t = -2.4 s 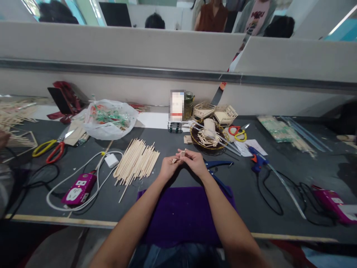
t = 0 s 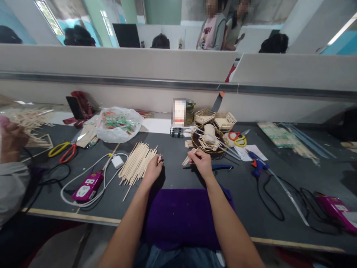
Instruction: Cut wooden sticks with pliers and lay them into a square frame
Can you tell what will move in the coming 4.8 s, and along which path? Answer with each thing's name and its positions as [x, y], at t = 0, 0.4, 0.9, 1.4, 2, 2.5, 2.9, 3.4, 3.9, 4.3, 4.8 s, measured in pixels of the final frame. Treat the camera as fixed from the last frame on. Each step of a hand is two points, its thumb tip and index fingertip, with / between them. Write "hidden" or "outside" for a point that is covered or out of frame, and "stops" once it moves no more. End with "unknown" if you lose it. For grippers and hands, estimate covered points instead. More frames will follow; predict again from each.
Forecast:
few loose wooden sticks: [160, 159] [166, 161] [165, 166] [165, 166] [165, 166] [165, 166] [168, 162] [169, 160] [161, 163] [161, 162] hidden
left hand: [161, 162]/[163, 158] [165, 163]/[168, 158] [196, 163]/[193, 167] [193, 164]/[190, 166] [158, 164]/[158, 168] [157, 166]/[156, 170] [164, 169]/[163, 170] [165, 167]/[164, 169] [157, 164]/[156, 164] [190, 162]/[192, 163] [187, 164]/[189, 163]
right hand: [189, 152]/[190, 158] [188, 153]/[189, 158] [189, 155]/[189, 157] [189, 154]/[190, 158] [192, 151]/[194, 156] [190, 154]/[192, 158] [188, 155]/[191, 159] [189, 154]/[191, 159] [188, 155]/[190, 160] [190, 155]/[190, 159] [187, 160]/[185, 162]

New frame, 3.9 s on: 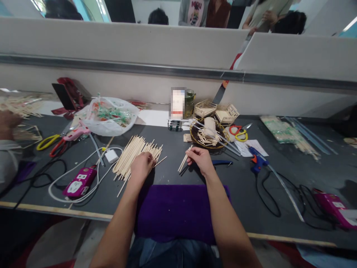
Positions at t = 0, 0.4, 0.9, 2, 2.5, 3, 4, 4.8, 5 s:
blue cutting pliers: [218, 165] [218, 165] [218, 165] [208, 167] [193, 166] [192, 170] [192, 168] [190, 156] [188, 156]
small bunch of short wooden sticks: [185, 159] [188, 155] [184, 155] [182, 155] [179, 164] [178, 169] [177, 170] [178, 157] [174, 155]
left hand: [153, 159]/[152, 159] [187, 158]/[189, 158] [184, 159]/[186, 159] [185, 159]/[185, 160] [180, 167]/[180, 171] [178, 171]/[179, 176] [179, 171]/[178, 177] [183, 153]/[181, 157] [185, 153]/[182, 152]
right hand: [185, 151]/[187, 155] [187, 151]/[187, 155] [184, 156]/[182, 158] [211, 171]/[204, 158] [193, 169]/[189, 155] [192, 172]/[187, 158] [192, 174]/[187, 165] [189, 163]/[187, 163] [186, 163]/[184, 160]

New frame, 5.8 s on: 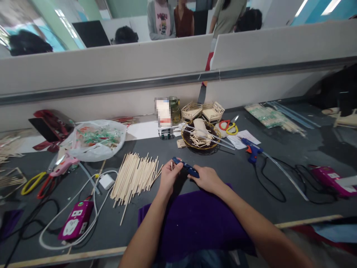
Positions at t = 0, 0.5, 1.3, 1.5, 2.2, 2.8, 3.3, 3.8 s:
blue cutting pliers: [190, 170] [190, 169] [194, 173] [196, 172] [199, 170] [199, 170] [202, 172] [219, 143]
small bunch of short wooden sticks: [172, 165] [172, 165] [159, 164] [161, 162] [163, 163] [165, 164] [163, 163] [162, 162]
left hand: [184, 162]/[182, 161] [183, 162]/[182, 161] [165, 159]/[165, 157] [167, 160]/[167, 156] [169, 161]/[170, 157] [171, 161]/[172, 160] [169, 160]/[170, 158] [167, 160]/[165, 156]
right hand: [189, 175]/[193, 173] [191, 174]/[193, 173] [197, 182]/[198, 165] [197, 180]/[196, 163] [184, 156]/[184, 157] [198, 143]/[195, 138] [211, 181]/[204, 167] [217, 152]/[217, 140]

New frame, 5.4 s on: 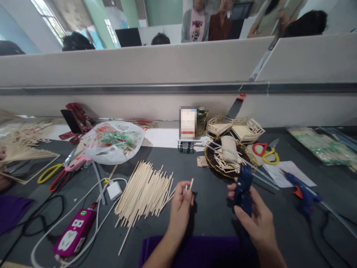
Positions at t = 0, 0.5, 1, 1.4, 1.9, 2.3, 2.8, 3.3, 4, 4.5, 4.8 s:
blue cutting pliers: [243, 197] [217, 204] [217, 209] [216, 210] [215, 209] [231, 193] [214, 205] [213, 204] [241, 194] [248, 204] [248, 204]
small bunch of short wooden sticks: hidden [190, 194] [192, 203] [190, 205] [187, 204] [191, 193] [189, 202] [188, 202] [172, 188] [187, 185] [206, 186]
right hand: [234, 203]/[236, 183] [219, 207]/[212, 189] [216, 211]/[210, 193] [216, 214]/[209, 194] [214, 214]/[208, 197] [224, 199]/[222, 180] [214, 211]/[208, 190] [213, 214]/[206, 192] [232, 194]/[234, 182] [190, 194]/[186, 183] [202, 188]/[200, 182]

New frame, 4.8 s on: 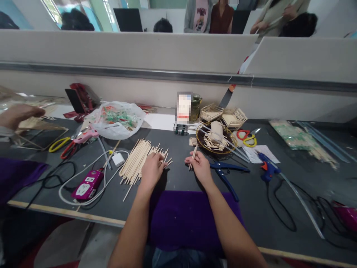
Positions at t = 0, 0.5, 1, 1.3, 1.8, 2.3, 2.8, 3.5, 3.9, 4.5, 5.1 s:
small bunch of short wooden sticks: [193, 157] [189, 161] [189, 159] [190, 158] [190, 164] [190, 164] [182, 160] [188, 160] [208, 147] [238, 126] [231, 123]
single short wooden stick: hidden [165, 159] [177, 154] [183, 156] [186, 164] [185, 163] [179, 157] [179, 155] [176, 155] hidden hidden
left hand: [167, 162]/[166, 161] [163, 163]/[163, 168] [183, 158]/[182, 155] [187, 163]/[186, 157] [191, 168]/[188, 158] [191, 167]/[189, 160] [185, 162]/[182, 156] [182, 159]/[181, 159] [175, 158]/[177, 158] [183, 142]/[181, 143] [226, 118]/[226, 117]
right hand: [189, 158]/[188, 155] [186, 160]/[186, 159] [186, 160]/[183, 160] [188, 160]/[185, 158] [186, 163]/[186, 161] [186, 162]/[185, 160] [181, 161]/[178, 160] [194, 158]/[194, 159] [215, 143]/[216, 147] [244, 118]/[244, 124] [240, 119]/[241, 123]

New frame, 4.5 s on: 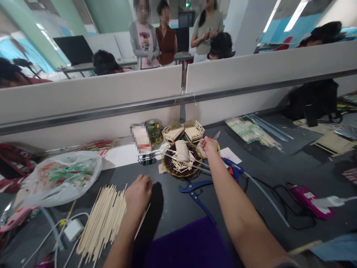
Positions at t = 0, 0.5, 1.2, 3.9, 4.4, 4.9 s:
small bunch of short wooden sticks: [201, 141] [196, 138] stops
left hand: [150, 180]/[150, 180] [187, 139]/[187, 137] [191, 139]/[190, 139] stops

